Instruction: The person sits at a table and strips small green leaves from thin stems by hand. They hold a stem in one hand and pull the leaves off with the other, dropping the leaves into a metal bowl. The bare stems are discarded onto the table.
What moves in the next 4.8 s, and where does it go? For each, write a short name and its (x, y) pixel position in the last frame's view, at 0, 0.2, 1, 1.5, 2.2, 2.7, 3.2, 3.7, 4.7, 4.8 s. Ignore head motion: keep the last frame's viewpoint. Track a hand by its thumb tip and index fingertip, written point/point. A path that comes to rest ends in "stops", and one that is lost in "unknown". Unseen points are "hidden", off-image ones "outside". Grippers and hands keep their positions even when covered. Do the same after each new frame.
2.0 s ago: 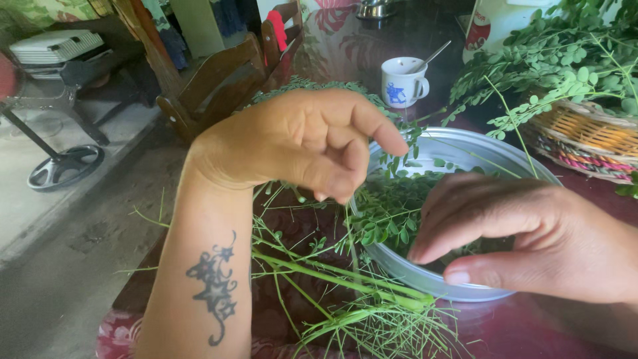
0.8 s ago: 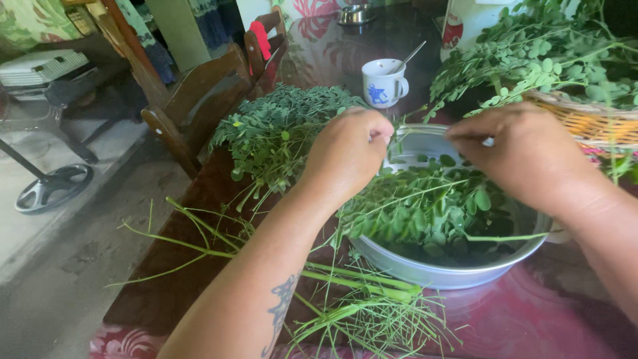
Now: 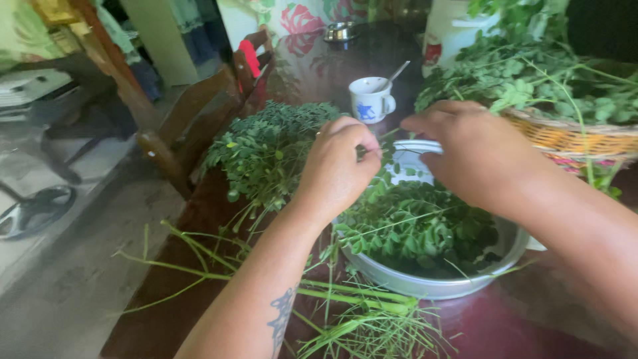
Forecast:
leafy moringa sprig: (387, 165) (387, 162) (396, 150) (391, 158) (401, 155) (411, 153) (398, 155) (399, 140) (399, 132) (398, 129)
left hand: (376, 155)/(371, 153) (378, 152)/(373, 151) (379, 157)/(372, 153) (378, 158)/(375, 157) (375, 167)/(370, 163) (410, 181)/(399, 125) (394, 152)/(396, 142) (384, 133)/(387, 131) (375, 140)/(369, 114) (378, 137)/(373, 110)
right hand: (426, 158)/(404, 119) (404, 164)/(401, 142) (414, 157)/(405, 138) (412, 151)/(404, 137) (433, 129)/(437, 122) (421, 162)/(423, 146) (402, 173)/(406, 157) (414, 154)/(418, 147) (422, 148)/(428, 131) (421, 148)/(427, 131)

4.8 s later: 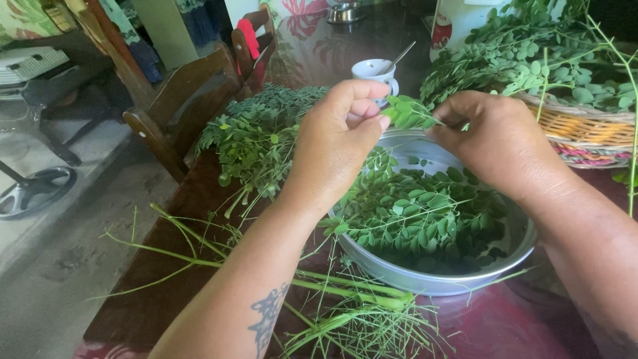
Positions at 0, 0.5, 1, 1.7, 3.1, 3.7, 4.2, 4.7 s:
leafy moringa sprig: (409, 114) (409, 125) (409, 147) (410, 140) (418, 141) (407, 135) (402, 121) (402, 135)
left hand: (387, 121)/(383, 92) (385, 133)/(385, 119) (399, 150)/(393, 145) (391, 130)/(387, 130) (411, 138)/(413, 133) (390, 134)/(388, 132) (366, 112)/(366, 109) (394, 132)/(395, 130)
right hand: (433, 135)/(440, 117) (427, 146)/(428, 128) (402, 170)/(383, 110) (417, 145)/(409, 132) (425, 135)/(422, 130) (427, 137)/(424, 135) (442, 125)/(437, 118) (413, 143)/(407, 143)

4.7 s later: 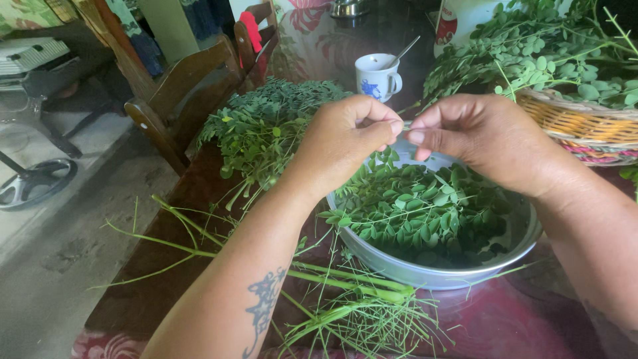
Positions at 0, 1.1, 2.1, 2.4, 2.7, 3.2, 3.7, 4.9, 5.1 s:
leafy moringa sprig: (406, 131) (409, 135) (385, 150) (384, 144) (389, 137) (390, 131) (400, 136) (401, 141) (401, 144)
left hand: (398, 127)/(398, 126) (392, 149)/(389, 158) (344, 161)/(342, 178) (369, 126)/(368, 123) (381, 143)/(374, 125) (384, 138)/(383, 108) (383, 140)/(387, 117) (395, 138)/(385, 136) (391, 135)/(385, 133)
right hand: (417, 139)/(410, 140) (439, 131)/(430, 125) (421, 141)/(417, 126) (425, 139)/(415, 127) (434, 116)/(424, 109) (423, 129)/(407, 115) (429, 124)/(413, 120) (411, 138)/(410, 129) (411, 144)/(409, 132)

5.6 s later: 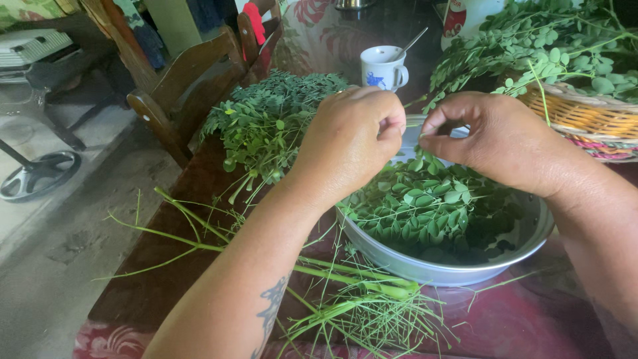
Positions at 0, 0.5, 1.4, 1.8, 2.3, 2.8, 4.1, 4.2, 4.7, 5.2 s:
leafy moringa sprig: (419, 152) (409, 141) (421, 121) (423, 115) (416, 104) (410, 104) (423, 129) stops
left hand: (400, 125)/(390, 124) (394, 125)/(391, 112) (414, 131)/(414, 141) (404, 129)/(406, 136) (389, 112)/(391, 121) (382, 108)/(383, 118) (403, 129)/(397, 135) (402, 131)/(398, 136) (399, 119)/(391, 132) (408, 126)/(399, 133)
right hand: (424, 147)/(427, 137) (434, 128)/(429, 123) (451, 102)/(445, 99) (456, 99)/(448, 96) (453, 101)/(442, 87) (443, 108)/(440, 96) (465, 84)/(448, 73) (448, 92)/(427, 79) (430, 128)/(418, 125) (430, 129)/(420, 122)

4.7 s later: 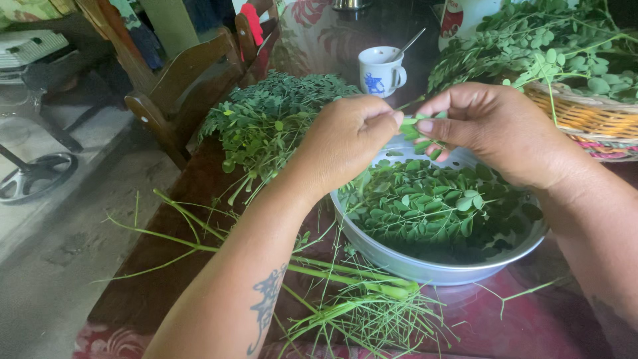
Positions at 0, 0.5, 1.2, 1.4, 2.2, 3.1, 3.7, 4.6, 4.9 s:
leafy moringa sprig: (416, 131) (416, 131) (419, 133) (413, 133) (417, 135) (409, 134) (412, 134) (399, 120) (395, 118)
left hand: (396, 119)/(388, 132) (405, 127)/(396, 134) (407, 128)/(401, 128) (403, 118)/(403, 126) (406, 128)/(404, 129) (410, 128)/(406, 132) (405, 129)/(400, 130) (385, 117)/(383, 120) (383, 115)/(381, 118)
right hand: (427, 128)/(415, 125) (426, 129)/(417, 122) (428, 122)/(421, 120) (429, 125)/(423, 118) (428, 127)/(416, 121) (424, 129)/(413, 123) (427, 130)/(419, 123) (440, 122)/(433, 115) (445, 125)/(433, 116)

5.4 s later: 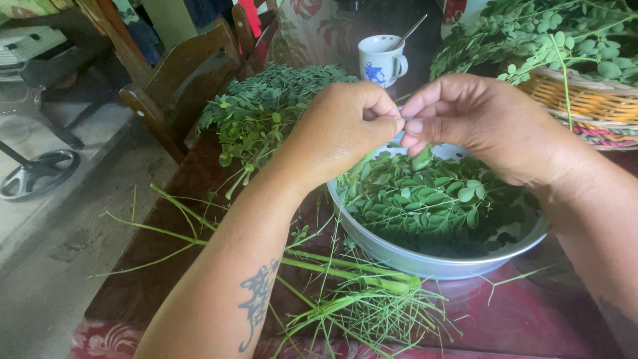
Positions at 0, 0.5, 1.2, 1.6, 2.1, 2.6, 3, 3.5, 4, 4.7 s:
leafy moringa sprig: (403, 128) (393, 121) (394, 127) (397, 130) (369, 154) (387, 161) (378, 151) (423, 112) (423, 135) (436, 136)
left hand: (398, 125)/(393, 125) (377, 122)/(378, 120) (385, 125)/(383, 128) (390, 128)/(388, 131) (386, 124)/(389, 133) (381, 107)/(401, 115) (386, 106)/(407, 120) (399, 118)/(398, 116) (400, 129)/(400, 130) (407, 127)/(403, 130)
right hand: (416, 131)/(404, 119) (432, 130)/(421, 128) (415, 132)/(400, 126) (419, 137)/(411, 142) (397, 192)/(374, 188) (413, 157)/(380, 150) (398, 152)/(389, 137) (438, 91)/(433, 94) (423, 125)/(417, 119) (426, 132)/(420, 128)

